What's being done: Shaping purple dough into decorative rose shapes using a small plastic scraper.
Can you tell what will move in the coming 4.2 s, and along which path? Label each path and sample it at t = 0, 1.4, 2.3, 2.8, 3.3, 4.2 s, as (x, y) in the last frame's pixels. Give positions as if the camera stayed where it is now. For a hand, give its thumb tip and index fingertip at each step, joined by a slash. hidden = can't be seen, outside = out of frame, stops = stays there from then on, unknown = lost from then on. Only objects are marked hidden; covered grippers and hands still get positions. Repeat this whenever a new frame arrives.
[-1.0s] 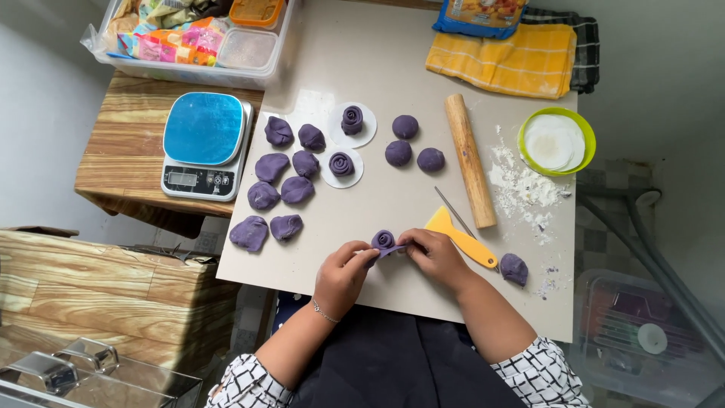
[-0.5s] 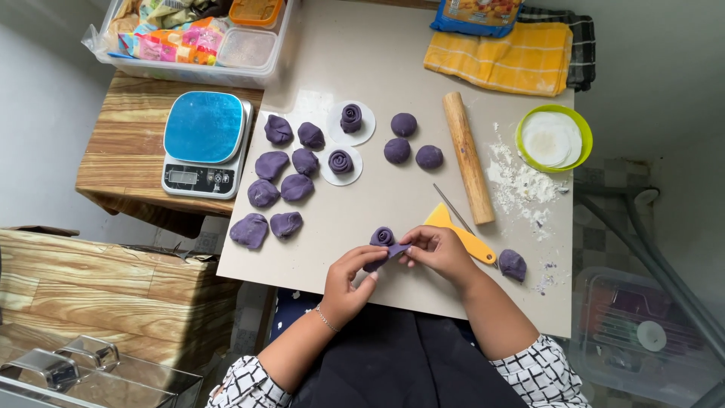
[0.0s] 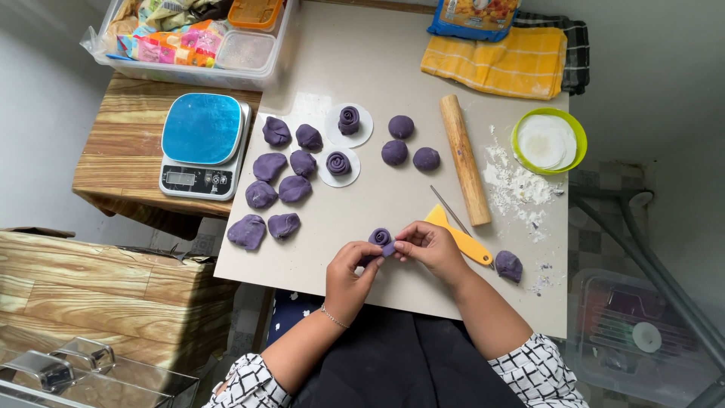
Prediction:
left hand: (380, 258)/(380, 252) (369, 241)/(372, 229) (378, 244)/(373, 229) (371, 242)/(373, 230) (361, 240)/(365, 231) (379, 268)/(362, 232)
right hand: (395, 246)/(395, 239) (394, 229)/(399, 229) (389, 242)/(397, 236) (385, 244)/(391, 231) (381, 248)/(391, 218) (382, 248)/(390, 221)

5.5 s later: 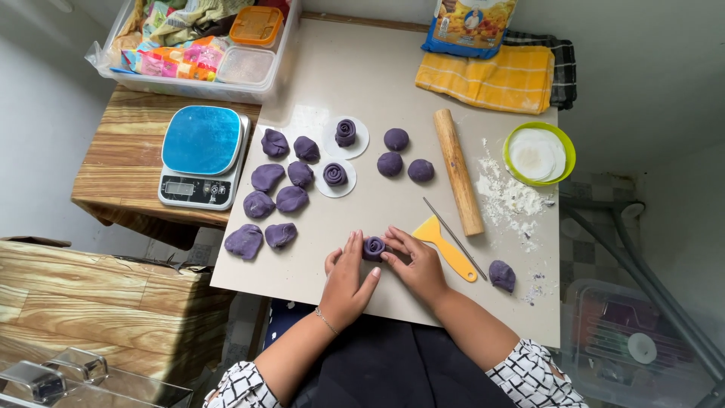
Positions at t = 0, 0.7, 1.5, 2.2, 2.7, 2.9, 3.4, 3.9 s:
left hand: (378, 271)/(360, 233) (362, 250)/(362, 224) (379, 264)/(371, 238) (370, 258)/(367, 240) (370, 260)/(366, 240) stops
right hand: (382, 256)/(388, 227) (382, 257)/(386, 227) (379, 259)/(385, 228) (379, 258)/(384, 230) (377, 264)/(380, 234) (380, 262)/(386, 234) (381, 261)/(382, 238) (379, 260)/(381, 242)

